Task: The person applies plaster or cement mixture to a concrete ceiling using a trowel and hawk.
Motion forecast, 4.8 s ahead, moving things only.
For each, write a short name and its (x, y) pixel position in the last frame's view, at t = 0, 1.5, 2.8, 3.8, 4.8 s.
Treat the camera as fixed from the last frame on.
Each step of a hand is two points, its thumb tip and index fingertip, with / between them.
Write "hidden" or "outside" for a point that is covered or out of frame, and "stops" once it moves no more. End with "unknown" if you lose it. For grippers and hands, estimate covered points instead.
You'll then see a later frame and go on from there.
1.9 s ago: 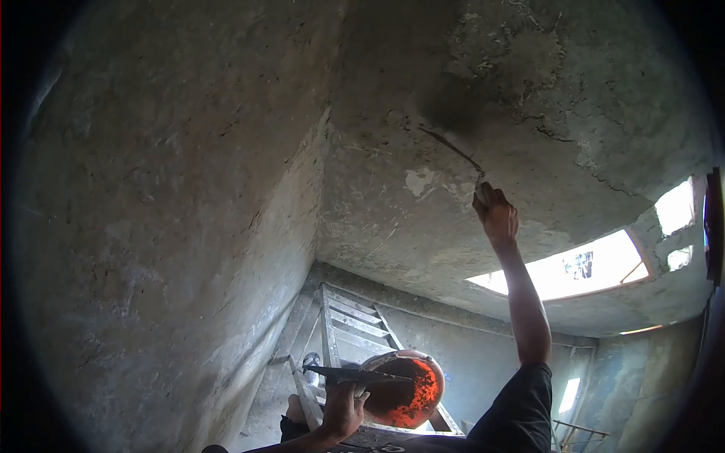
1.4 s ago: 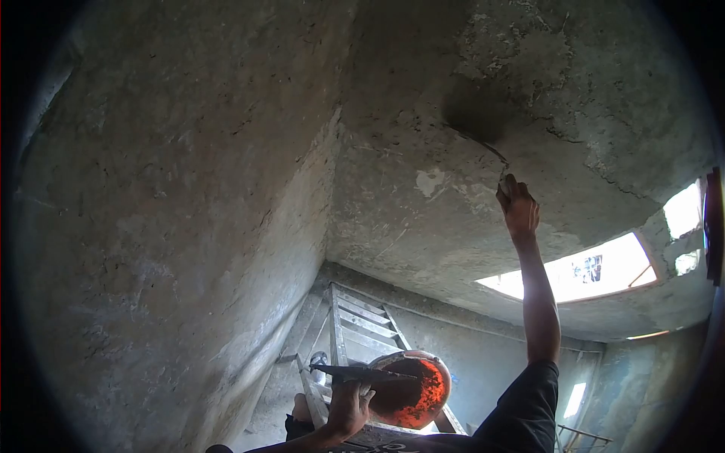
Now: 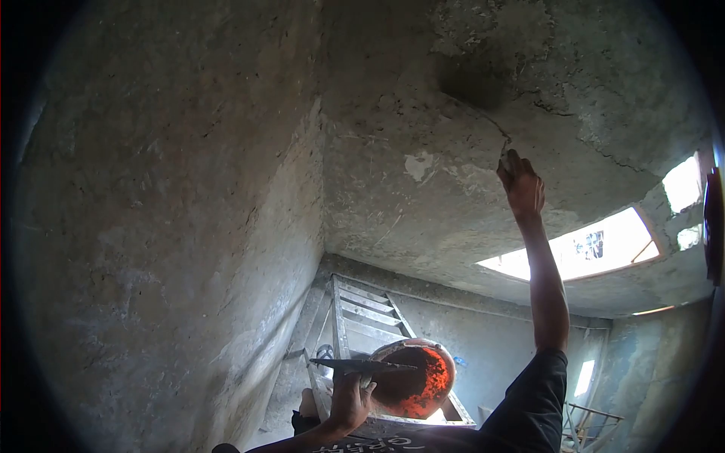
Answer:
pointed masonry trowel: (481, 118) (458, 131) (509, 133) (453, 284) (431, 378)
rectangular plastering float (hawk): (360, 366) (362, 366) (361, 366) (340, 330) (354, 342)
left hand: (374, 386)/(365, 375) (375, 386)/(368, 373) (374, 385)/(366, 372) (332, 342)/(335, 344) (316, 317)/(343, 309)
right hand: (503, 169)/(513, 152) (484, 181)/(490, 167) (507, 173)/(516, 167) (481, 306)/(495, 293) (455, 406)/(451, 415)

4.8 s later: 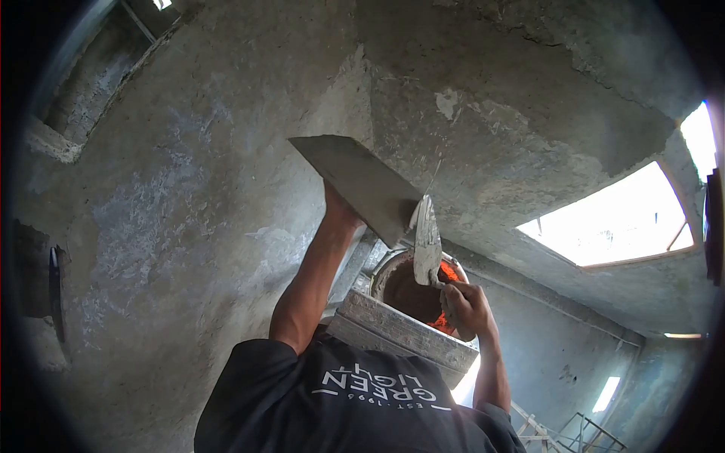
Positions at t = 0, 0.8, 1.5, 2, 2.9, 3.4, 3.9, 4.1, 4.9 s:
pointed masonry trowel: (428, 249) (407, 222) (425, 227) (418, 224) (443, 239) (431, 253) (423, 260) (423, 260) (443, 263)
rectangular plastering float (hawk): (360, 187) (350, 183) (353, 186) (354, 179) (350, 162) (364, 162) (365, 172) (362, 174) (324, 229)
left hand: (334, 159)/(354, 153) (330, 159)/(348, 152) (338, 165)/(357, 159) (336, 157)/(351, 150) (332, 133)/(348, 131) (343, 141)/(361, 151) (343, 152)/(357, 166) (341, 151)/(355, 166) (318, 214)/(315, 230)
right hand: (449, 287)/(446, 304) (421, 282)/(426, 267) (426, 289)/(412, 283) (400, 288)/(398, 291) (448, 294)/(451, 293) (440, 302)/(443, 302) (435, 307)/(441, 304) (433, 308)/(440, 305) (446, 308)/(456, 305)

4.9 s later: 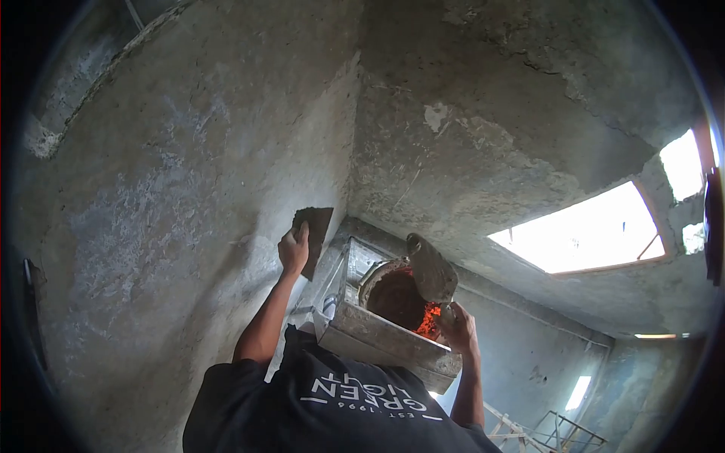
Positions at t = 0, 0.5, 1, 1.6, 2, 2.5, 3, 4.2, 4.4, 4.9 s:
pointed masonry trowel: (433, 274) (432, 182) (401, 93) (416, 72) (404, 84) (420, 64) (423, 58) (405, 84) (416, 61) (398, 79)
rectangular plastering float (hawk): (312, 239) (291, 278) (294, 276) (289, 277) stops
left hand: (307, 223)/(302, 239) (286, 264)/(278, 271) (292, 264)/(285, 274) (288, 264)/(283, 276) stops
right hand: (437, 318)/(445, 314) (429, 228)/(441, 219) (415, 123)/(423, 120) (429, 103)/(437, 102) (418, 117)/(425, 113) (431, 98)/(437, 96) (434, 93)/(442, 89) (419, 114)/(427, 112) (432, 88)/(438, 86) (415, 105)/(423, 102)

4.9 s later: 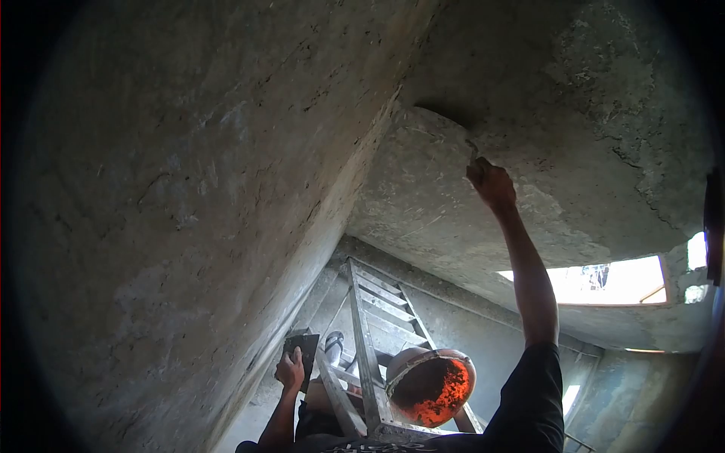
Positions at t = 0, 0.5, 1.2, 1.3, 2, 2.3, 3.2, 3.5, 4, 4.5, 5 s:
pointed masonry trowel: (449, 128) (469, 112) (498, 167) (501, 172) (469, 105) (492, 119) (524, 74) (454, 127) (502, 66) (497, 54) (468, 87)
right hand: (469, 172)/(478, 166) (479, 167)/(488, 162) (489, 205)/(495, 206) (492, 208)/(496, 209) (487, 161)/(495, 155) (502, 173)/(510, 167) (526, 136)/(535, 134) (473, 174)/(482, 165) (522, 140)/(528, 129) (528, 114)/(538, 111) (496, 145)/(505, 135)

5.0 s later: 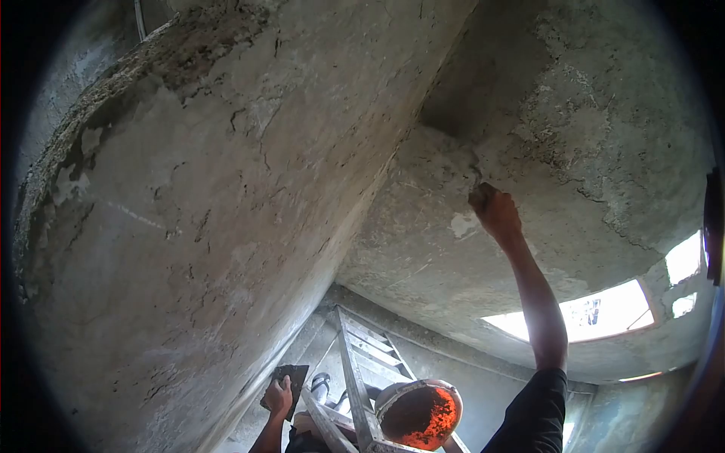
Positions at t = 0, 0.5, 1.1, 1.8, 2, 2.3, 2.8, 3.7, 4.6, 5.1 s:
pointed masonry trowel: (452, 149) (494, 78) (476, 124) (475, 138) (485, 129) (570, 61) (485, 115) (483, 115) (481, 170) (498, 150)
right hand: (472, 195)/(481, 187) (527, 130)/(531, 126) (502, 173)/(507, 167) (499, 189)/(507, 178) (507, 180)/(515, 166) (576, 123)/(587, 113) (510, 166)/(517, 155) (510, 168)/(519, 159) (502, 213)/(509, 204) (511, 200)/(519, 190)

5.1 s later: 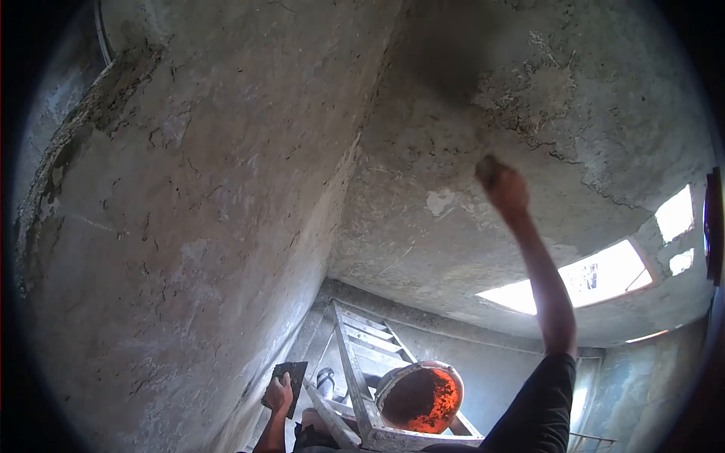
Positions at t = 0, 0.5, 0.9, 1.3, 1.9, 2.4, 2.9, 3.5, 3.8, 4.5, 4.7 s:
pointed masonry trowel: (459, 122) (462, 84) (417, 141) (438, 110) (429, 142) (475, 73) (419, 117) (415, 140) (449, 87) (454, 317) (443, 353)
rectangular plastering float (hawk): (287, 385) (284, 385) (288, 385) (284, 385) (288, 384) (287, 387) (283, 384) (287, 387) (282, 384) (327, 341) (354, 335)
left hand: (286, 375)/(279, 382) (283, 374)/(277, 381) (287, 373)/(280, 380) (282, 373)/(275, 380) (286, 372)/(279, 380) (285, 374)/(278, 381) (282, 373)/(275, 380) (285, 374)/(278, 382) (282, 373)/(275, 381) (306, 327)/(316, 344) (326, 318)/(347, 320)
right hand: (478, 171)/(486, 160) (486, 137)/(497, 128) (445, 190)/(454, 176) (467, 158)/(477, 143) (454, 184)/(461, 173) (493, 136)/(504, 126) (449, 161)/(460, 154) (441, 180)/(450, 171) (477, 139)/(488, 127) (482, 337)/(498, 330) (463, 389)/(474, 379)

